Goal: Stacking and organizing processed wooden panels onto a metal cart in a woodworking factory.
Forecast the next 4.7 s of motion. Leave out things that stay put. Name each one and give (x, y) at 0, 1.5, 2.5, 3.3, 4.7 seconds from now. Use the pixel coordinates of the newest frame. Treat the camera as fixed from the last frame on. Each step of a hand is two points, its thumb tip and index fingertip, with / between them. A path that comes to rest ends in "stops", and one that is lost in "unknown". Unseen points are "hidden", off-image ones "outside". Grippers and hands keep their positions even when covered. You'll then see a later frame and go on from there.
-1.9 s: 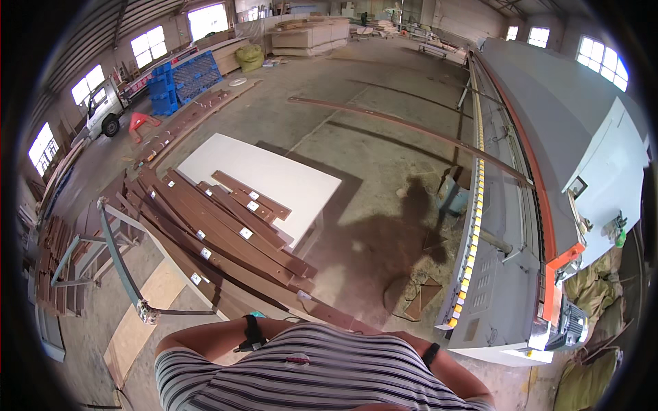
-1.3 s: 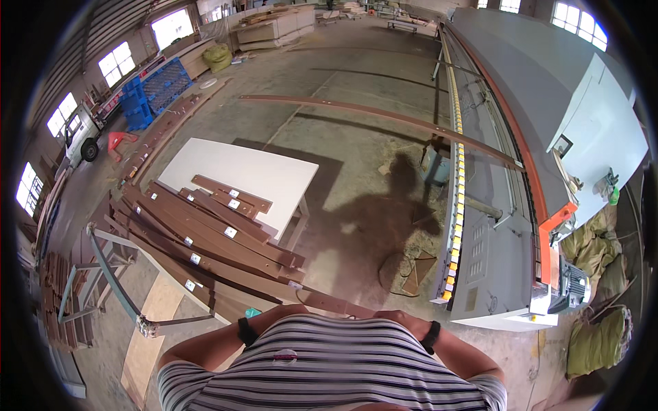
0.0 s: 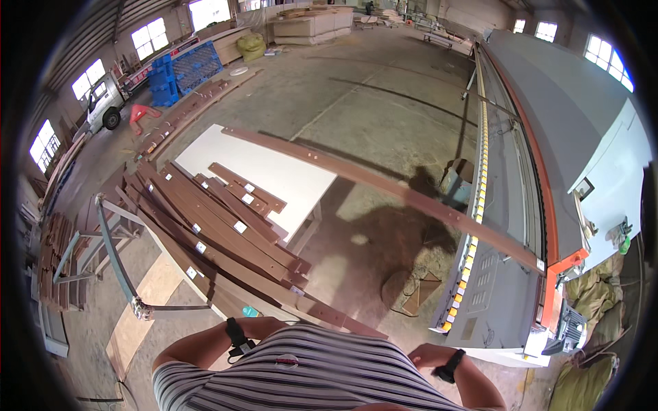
long brown wooden strip: (389, 187) (241, 246) (273, 265) (242, 269) (242, 269)
long brown wooden strip: (413, 70) (413, 70) (413, 70) (413, 70) (377, 182)
left hand: (287, 335)/(289, 334) (260, 253)/(264, 259) (244, 243)/(247, 250) (273, 310)/(274, 312) (267, 328)/(270, 326)
right hand: (411, 364)/(413, 366) (413, 328)/(419, 310) (423, 347)/(433, 326) (369, 344)/(371, 328) (447, 232)/(461, 213)

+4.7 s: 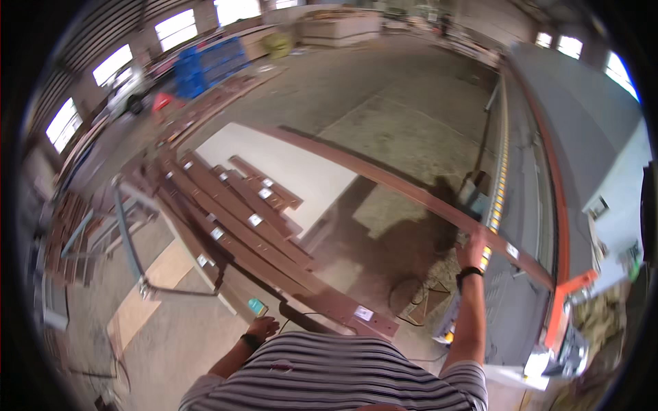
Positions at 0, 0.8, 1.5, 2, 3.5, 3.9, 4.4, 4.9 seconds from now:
long brown wooden strip: (396, 185) (345, 175) (246, 230) (252, 243) hidden hidden hidden hidden
left hand: (272, 321)/(275, 319) (286, 281)/(289, 285) (292, 271)/(293, 271) (250, 273)/(250, 271) outside (150, 398)/(155, 398) (163, 401)/(166, 402) (166, 379)/(172, 379)
right hand: (461, 243)/(477, 225) (454, 241)/(468, 225) (379, 349)/(395, 335) (317, 319)/(316, 299) (205, 363)/(210, 359) (283, 364)/(288, 363) (342, 377)/(346, 377) outside

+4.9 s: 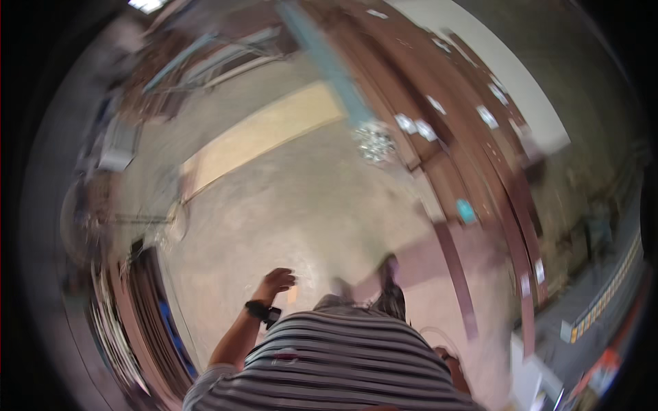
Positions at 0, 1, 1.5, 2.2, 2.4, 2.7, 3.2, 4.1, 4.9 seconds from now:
metal cart with wide brown panels: (226, 46) (226, 46) (226, 46) (206, 32) (212, 25) (215, 17) (224, 1) outside outside
left hand: (284, 275)/(291, 273) (171, 210)/(176, 208) (159, 171)/(163, 172) (152, 69)/(150, 67) (155, 63)/(155, 63) (161, 54)/(161, 56) (181, 30)/(181, 33) outside outside
right hand: (422, 355)/(424, 352) (259, 151)/(262, 150) (195, 71)/(196, 66) (196, 33)/(198, 34) (202, 29)/(204, 31) (215, 15)/(217, 17) outside outside outside

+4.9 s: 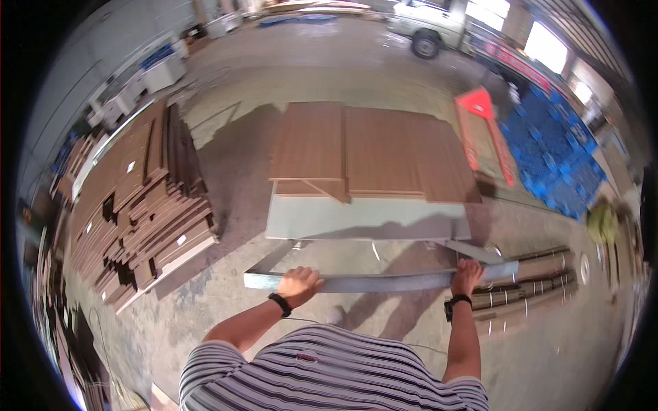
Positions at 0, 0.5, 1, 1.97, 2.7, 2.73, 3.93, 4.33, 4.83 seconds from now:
metal cart with wide brown panels: (370, 185) (358, 112) (342, 59) (292, 30) (250, 33) stops
metal cart with tall stack of brown panels: (142, 206) (142, 206) (142, 206) (142, 206) (142, 206) (142, 206) (138, 132) (138, 126) (133, 117)
left hand: (320, 281)/(314, 278) (335, 176)/(330, 174) (335, 110)/(330, 110) (242, 109)/(242, 112) (196, 92)/(197, 93) (193, 91)/(194, 93) (154, 105)/(156, 109) (155, 104)/(156, 108) (158, 98)/(159, 100)
right hand: (462, 263)/(465, 262) (452, 178)/(456, 179) (360, 109)/(362, 112) (310, 69)/(311, 70) (278, 66)/(279, 66) (275, 65)/(277, 66) (143, 117)/(143, 119) (144, 120)/(144, 121) (147, 107)/(148, 109)

